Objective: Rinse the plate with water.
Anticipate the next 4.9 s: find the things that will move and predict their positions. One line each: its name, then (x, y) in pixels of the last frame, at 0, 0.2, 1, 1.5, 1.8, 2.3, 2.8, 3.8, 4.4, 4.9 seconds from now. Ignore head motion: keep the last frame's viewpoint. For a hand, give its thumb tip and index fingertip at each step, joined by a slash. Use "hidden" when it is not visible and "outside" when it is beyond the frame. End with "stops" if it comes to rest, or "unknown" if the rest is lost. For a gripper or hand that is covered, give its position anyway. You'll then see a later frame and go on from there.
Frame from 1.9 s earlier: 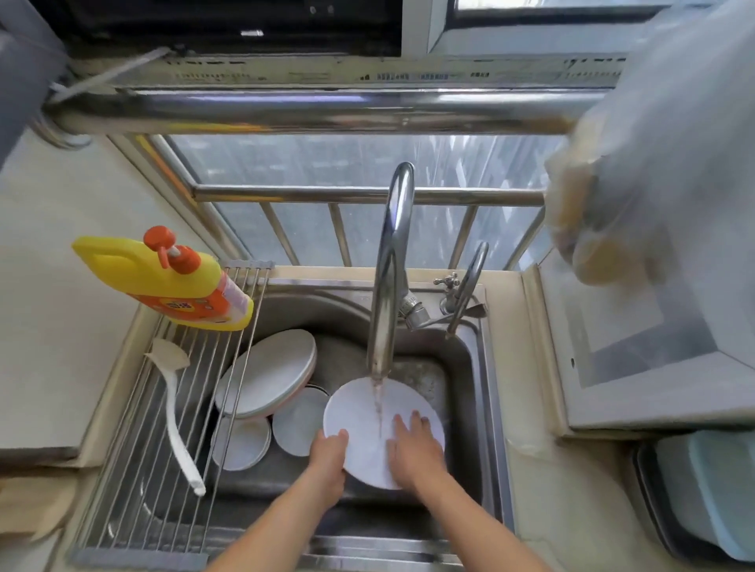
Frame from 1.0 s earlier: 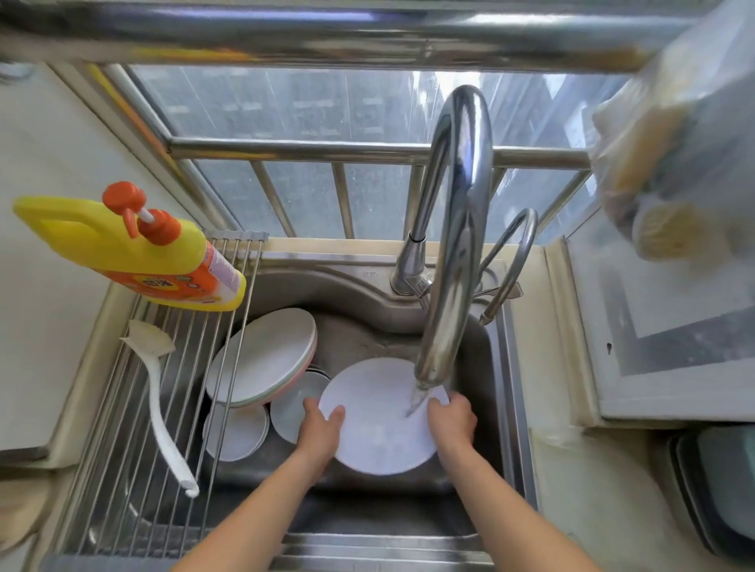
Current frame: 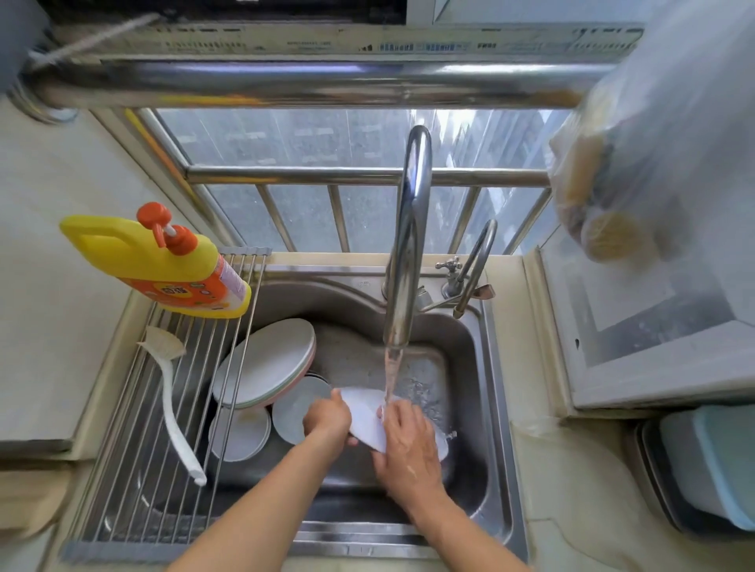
white plate: (380, 421) (380, 426) (401, 433) (391, 411) (388, 421) (374, 408) (382, 403) (374, 459) (339, 490) (218, 415)
left hand: (332, 390)/(335, 415) (342, 402)/(346, 423) (393, 412)/(407, 404) (375, 405)/(377, 400) (363, 412)/(368, 390) (339, 403)/(341, 405) (363, 382)/(357, 389) (315, 460)/(327, 467) (266, 504)/(286, 502) (85, 398)/(154, 422)
right hand: (383, 445)/(381, 421) (401, 453)/(385, 435) (420, 460)/(400, 423) (393, 445)/(383, 413) (371, 408)/(369, 376) (411, 390)/(428, 397) (361, 432)/(358, 418) (431, 443)/(430, 448) (421, 508)/(410, 509) (301, 424)/(286, 435)

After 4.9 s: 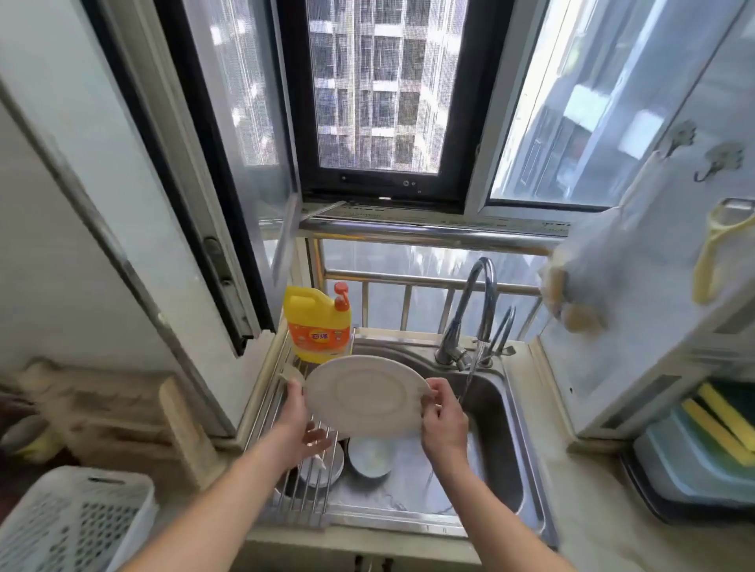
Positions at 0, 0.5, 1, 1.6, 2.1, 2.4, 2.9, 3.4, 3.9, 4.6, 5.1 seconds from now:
white plate: (367, 396) (313, 485) (275, 521) (303, 430) stops
white plate: (351, 401) (351, 401) (351, 401) (351, 401) (351, 401) (361, 392) (386, 399) (421, 425) (442, 440) (443, 424) (456, 443)
left hand: (303, 375)/(326, 400) (267, 486)/(262, 470) (224, 521)/(222, 522) (297, 439)/(257, 429) (380, 430)/(388, 420) (367, 417)/(366, 400) (393, 443)/(400, 439) (416, 462)/(426, 447) (416, 457)/(411, 443) (409, 428)/(418, 430) (416, 434)/(420, 431)
right hand: (425, 392)/(420, 393) (354, 470)/(371, 465) (324, 505)/(336, 499) (333, 439)/(349, 409) (409, 451)/(401, 453) (433, 466)/(428, 473) (433, 453)/(427, 456) (447, 464)/(441, 460) (477, 459)/(480, 469) (417, 437)/(409, 422) (420, 431)/(419, 413)

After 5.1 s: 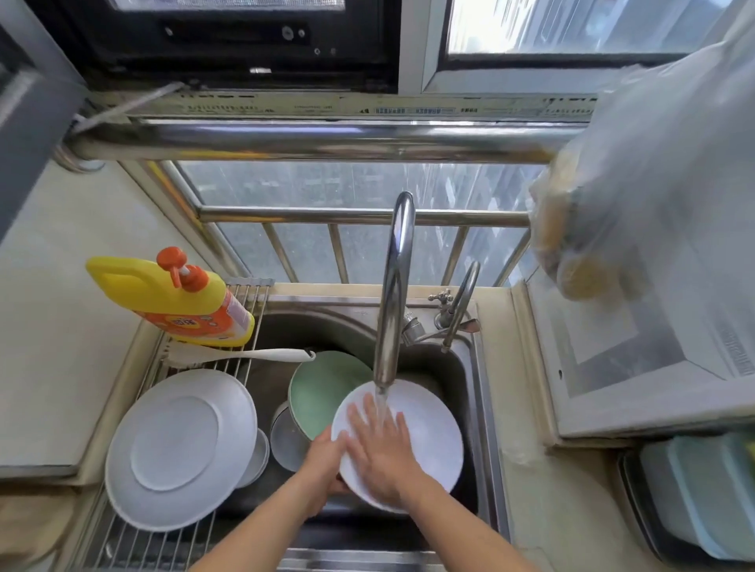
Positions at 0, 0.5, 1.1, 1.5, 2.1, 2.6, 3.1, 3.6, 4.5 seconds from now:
white plate: (398, 443) (382, 458) (377, 405) (385, 448) (364, 454) (386, 468) (369, 440) (372, 459) (367, 450)
left hand: (346, 432)/(355, 424) (334, 448)/(342, 437) (353, 384)/(356, 391) (370, 394)/(359, 376) (358, 426)/(346, 437) (337, 442)/(345, 444) (325, 442)/(332, 437) (313, 489)/(321, 483) (313, 436)/(325, 440)
right hand: (349, 432)/(355, 400) (387, 432)/(396, 401) (390, 424)/(391, 436) (385, 428)/(389, 453) (376, 420)/(378, 404) (377, 412)/(378, 385) (420, 441)/(425, 438) (422, 445)/(426, 440) (433, 424)/(438, 413)

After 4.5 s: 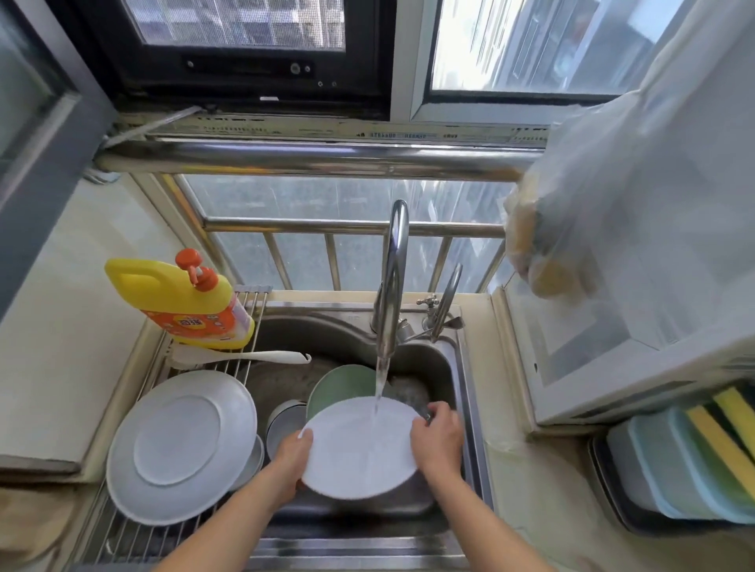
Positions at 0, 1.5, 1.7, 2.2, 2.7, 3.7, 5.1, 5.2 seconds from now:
white plate: (361, 447) (333, 495) (292, 483) (192, 431) (170, 459) (176, 448) stops
green plate: (344, 386) (344, 386) (344, 386) (344, 386) (344, 386) (357, 414) (382, 418) (375, 422)
left hand: (310, 433)/(321, 437) (262, 478)/(271, 483) (216, 462)/(223, 472) (93, 446)/(124, 444) (159, 498)/(117, 442) (318, 448)/(315, 442) (336, 431)/(341, 454) (334, 438)/(335, 448)
right hand: (423, 416)/(427, 407) (403, 509)/(390, 521) (362, 513)/(359, 524) (292, 447)/(262, 443) (196, 486)/(231, 438) (403, 464)/(392, 467) (424, 387)/(422, 394) (429, 401)/(425, 408)

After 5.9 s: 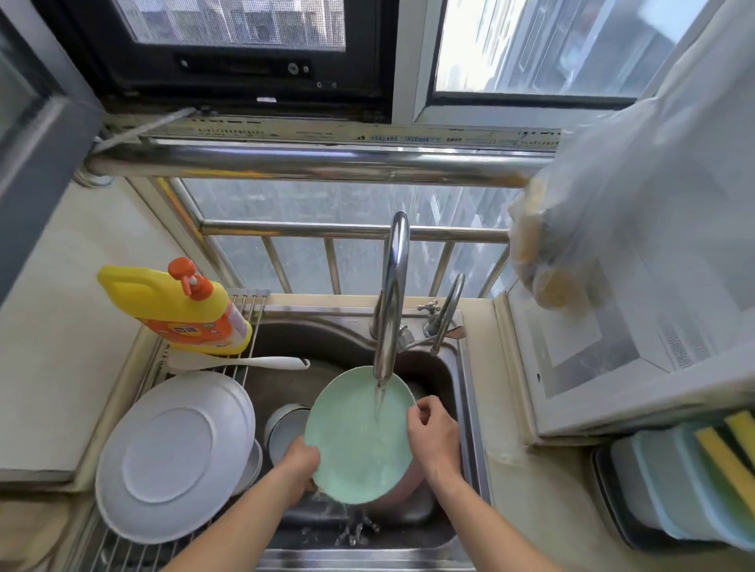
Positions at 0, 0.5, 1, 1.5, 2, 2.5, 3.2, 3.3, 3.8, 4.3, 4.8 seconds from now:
green plate: (361, 435) (359, 448) (374, 437) (362, 468) (367, 441) (361, 451) (370, 453) (368, 454) (353, 504) (297, 529) (191, 436)
left hand: (321, 450)/(333, 443) (309, 440)/(313, 425) (361, 454)/(359, 459) (329, 459)/(341, 457) (322, 446)/(331, 445) (341, 416)/(357, 441) (325, 452)/(338, 430) (323, 469)/(334, 449) (299, 510)/(303, 512) (224, 529)/(233, 545) (63, 452)/(109, 436)
right hand: (414, 407)/(411, 414) (412, 453)/(412, 454) (387, 408)/(402, 409) (371, 407)/(374, 392) (409, 426)/(421, 443) (353, 458)/(358, 444) (424, 426)/(424, 411) (427, 423)/(422, 412) (422, 495)/(410, 519) (374, 520)/(360, 537) (268, 458)/(248, 438)

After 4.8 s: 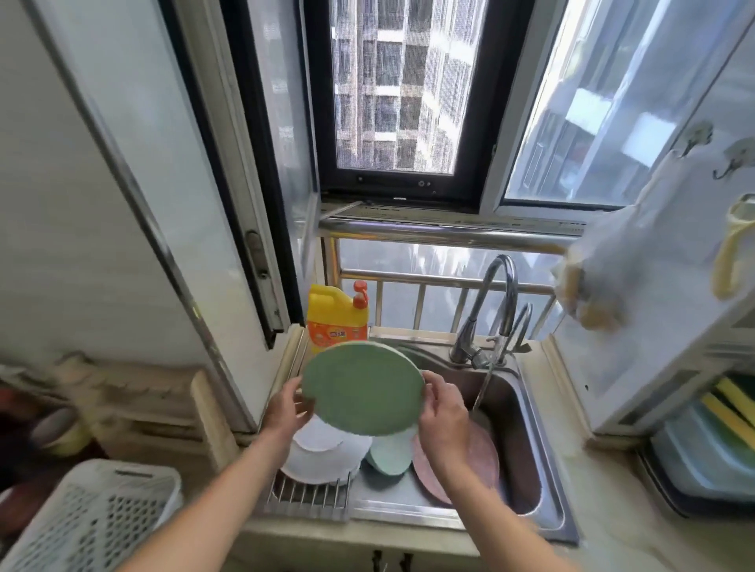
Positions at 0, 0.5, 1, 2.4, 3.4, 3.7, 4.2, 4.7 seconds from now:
green plate: (362, 388) (319, 433) (316, 426) stops
pink plate: (468, 461) (468, 461) (468, 461) (458, 440) (460, 443) (461, 431) (469, 417) (467, 434)
left hand: (297, 382)/(312, 382) (311, 468)/(295, 419) (376, 447)/(378, 419) (434, 456)/(437, 444) (425, 449)/(432, 446) (420, 407)/(423, 425) (453, 387)/(456, 407) (437, 419)/(448, 422)
right hand: (427, 389)/(416, 376) (354, 482)/(344, 437) (425, 455)/(416, 451) (471, 460)/(462, 463) (461, 428)/(457, 423) (446, 396)/(449, 424) (465, 386)/(467, 400) (440, 402)/(431, 388)

